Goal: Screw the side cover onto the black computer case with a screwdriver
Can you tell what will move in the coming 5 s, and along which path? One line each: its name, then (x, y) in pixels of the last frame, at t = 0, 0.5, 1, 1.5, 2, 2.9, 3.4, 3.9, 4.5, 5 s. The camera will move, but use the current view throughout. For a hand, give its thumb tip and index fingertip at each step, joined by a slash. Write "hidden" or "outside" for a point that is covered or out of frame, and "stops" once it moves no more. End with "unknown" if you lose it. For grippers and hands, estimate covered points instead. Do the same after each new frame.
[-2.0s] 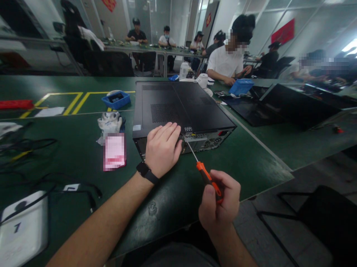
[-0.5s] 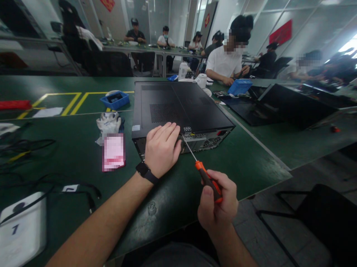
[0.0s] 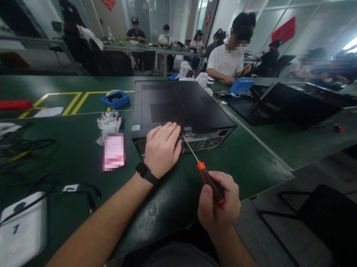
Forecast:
orange and black screwdriver: (201, 165) (200, 166) (200, 167) (199, 168) (198, 168) (191, 171) (190, 173) stops
left hand: (179, 141)/(182, 127) (179, 141)/(183, 127) (180, 141)/(183, 127) (180, 143)/(184, 126) (201, 170)/(192, 179) (194, 184)/(196, 184) (194, 185)/(198, 191) (194, 183)/(207, 188) (192, 201)/(196, 192) (195, 200)/(198, 195)
right hand: (207, 186)/(211, 174) (207, 187)/(212, 173) (204, 185)/(208, 175) (205, 183)/(205, 174) (206, 187)/(204, 173) (202, 98)/(202, 108) (194, 104)/(195, 112) stops

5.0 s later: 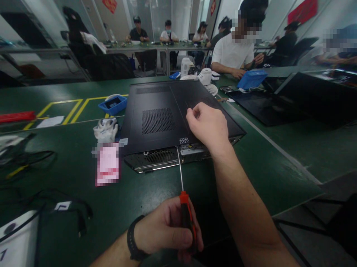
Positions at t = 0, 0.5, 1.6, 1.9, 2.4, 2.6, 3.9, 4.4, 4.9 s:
orange and black screwdriver: (184, 197) (185, 197) (186, 197) (184, 197) (187, 196) (186, 197) (192, 195) (193, 195) (194, 194)
left hand: (187, 240)/(195, 227) (187, 247)/(198, 225) (188, 246)/(201, 228) (186, 248)/(194, 226) (192, 236)/(199, 225) (189, 241)/(200, 223) (196, 247)/(212, 233) unknown

